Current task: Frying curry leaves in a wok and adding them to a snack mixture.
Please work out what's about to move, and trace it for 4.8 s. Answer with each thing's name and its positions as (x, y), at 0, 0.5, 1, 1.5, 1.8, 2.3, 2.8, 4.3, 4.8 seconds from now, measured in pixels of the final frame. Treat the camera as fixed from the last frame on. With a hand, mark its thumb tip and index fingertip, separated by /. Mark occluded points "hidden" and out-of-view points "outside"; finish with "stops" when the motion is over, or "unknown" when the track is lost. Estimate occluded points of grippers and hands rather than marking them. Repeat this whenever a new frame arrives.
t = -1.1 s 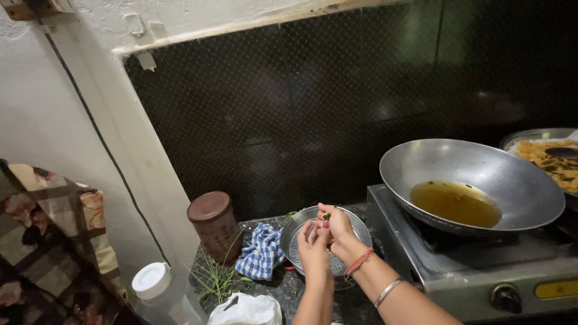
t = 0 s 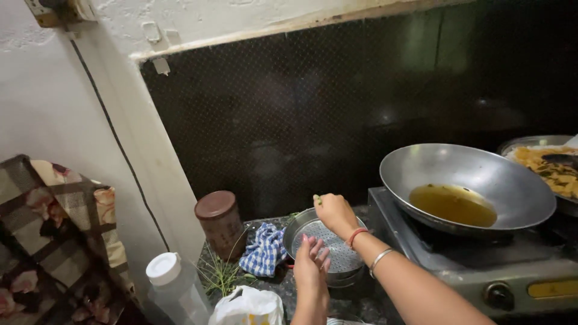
handful of green curry leaves: (319, 201) (339, 202) (363, 203) (394, 205) (437, 205) (461, 213) hidden hidden hidden
black stove knob: (499, 296) (499, 296) (499, 296) (499, 296) (499, 296) (499, 296) (499, 296) (485, 309) (481, 306)
left hand: (302, 241)/(314, 239) (333, 242)/(350, 241) (366, 242)/(384, 240) (401, 254)/(403, 245) (426, 249)/(425, 246) (501, 247)/(494, 244) outside/(561, 258) (462, 285)/(456, 280) (470, 294)/(464, 286)
right hand: (315, 196)/(320, 207) (334, 192)/(341, 216) (363, 197)/(365, 217) (395, 202)/(391, 214) (434, 196)/(431, 218) (462, 195)/(468, 213) (504, 184)/(498, 203) (538, 187)/(542, 207) (523, 216)/(527, 237)

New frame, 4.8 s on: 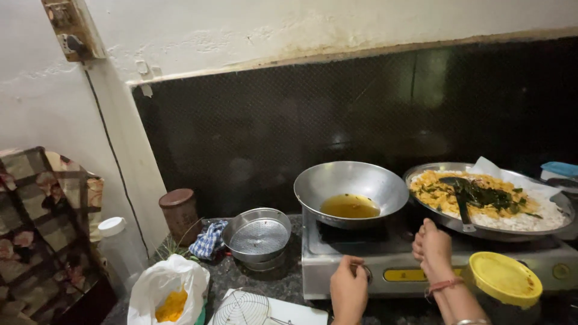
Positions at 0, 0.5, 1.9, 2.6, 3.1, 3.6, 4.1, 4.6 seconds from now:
handful of green curry leaves: hidden hidden (417, 245) (414, 247) hidden hidden hidden (439, 207)
left hand: (359, 266)/(359, 262) (360, 269)/(360, 264) (363, 273)/(366, 273) (362, 275)/(364, 275) (362, 279)/(365, 279) (362, 278)/(363, 278) stops
right hand: (426, 219)/(425, 235) (434, 196)/(433, 213) (415, 236)/(417, 249) (412, 232)/(411, 244) (427, 227)/(424, 241) (429, 224)/(427, 237) (438, 219)/(434, 238) (439, 197)/(435, 213)

